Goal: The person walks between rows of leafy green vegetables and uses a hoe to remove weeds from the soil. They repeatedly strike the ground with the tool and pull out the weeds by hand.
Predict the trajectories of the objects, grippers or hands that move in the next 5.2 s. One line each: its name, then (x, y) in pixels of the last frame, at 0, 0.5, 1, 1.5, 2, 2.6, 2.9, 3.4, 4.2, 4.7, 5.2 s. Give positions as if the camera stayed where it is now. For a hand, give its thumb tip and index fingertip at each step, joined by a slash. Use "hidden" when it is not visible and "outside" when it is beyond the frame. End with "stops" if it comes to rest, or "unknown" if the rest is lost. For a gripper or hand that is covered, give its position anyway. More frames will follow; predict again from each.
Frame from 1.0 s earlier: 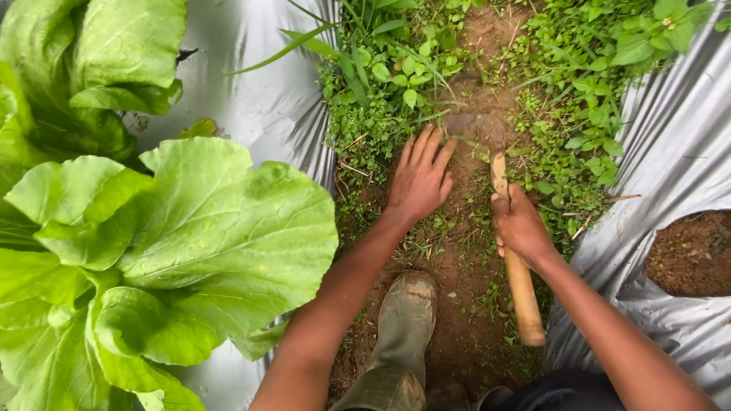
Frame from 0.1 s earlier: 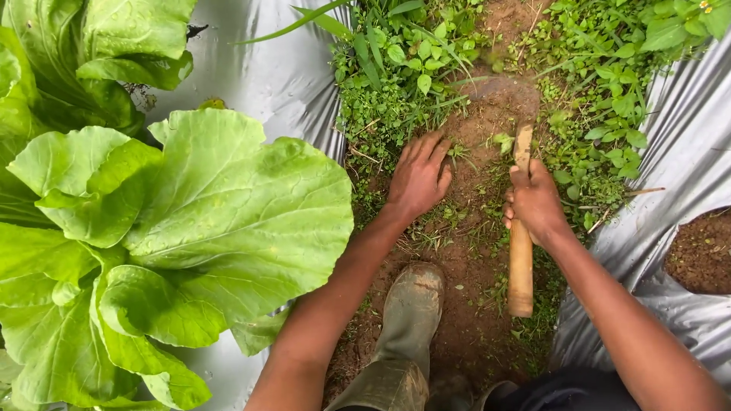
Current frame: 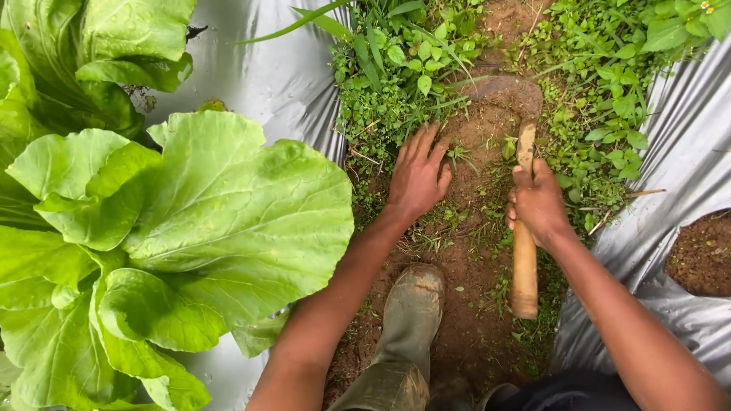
curved weeding hoe with wooden handle: (525, 156) (539, 137) (515, 158) (510, 147) (507, 143) (498, 153) (501, 160) (555, 142) (522, 162) (533, 153) (542, 145)
left hand: (443, 166)/(446, 140) (442, 169)/(443, 144) (440, 170)/(439, 139) (441, 174)/(439, 143) (442, 175)/(442, 142) (443, 181)/(437, 143) (445, 182)/(440, 142) (449, 194)/(439, 164) stops
right hand: (521, 171)/(512, 169) (523, 159)/(514, 158) (511, 170)/(503, 172) (505, 164)/(498, 164) (506, 166)/(502, 166) (499, 173)/(496, 177) (501, 180)/(502, 184) (542, 164)/(538, 168) (523, 175)/(519, 181) (528, 172)/(524, 179) (533, 162)/(531, 168)

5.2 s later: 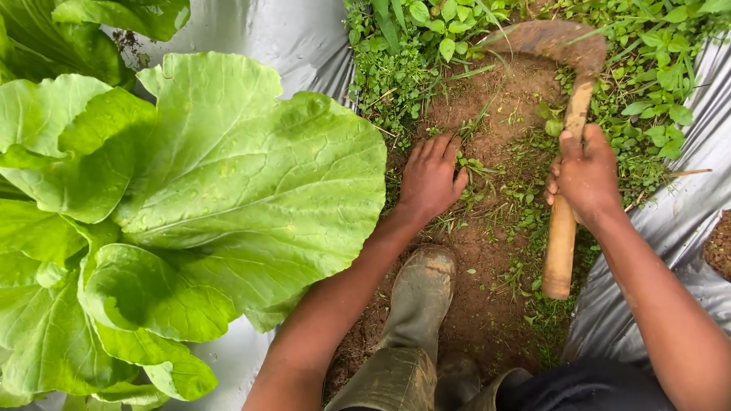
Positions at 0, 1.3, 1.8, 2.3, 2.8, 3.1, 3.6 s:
curved weeding hoe with wooden handle: (576, 118) (557, 138) (543, 150) (541, 134) (564, 134) (560, 140) (560, 160)
left hand: (465, 169)/(457, 138) (468, 171)/(453, 128) (475, 168)/(459, 123) (474, 171)/(456, 136) (463, 171)/(448, 136) (465, 169)/(449, 136) (466, 159)/(448, 130)
right hand: (563, 136)/(561, 144) (554, 157)/(552, 163) (541, 170)/(541, 174) (538, 154)/(536, 149) (556, 154)/(552, 154) (555, 157)/(554, 162) (558, 176)/(556, 181)

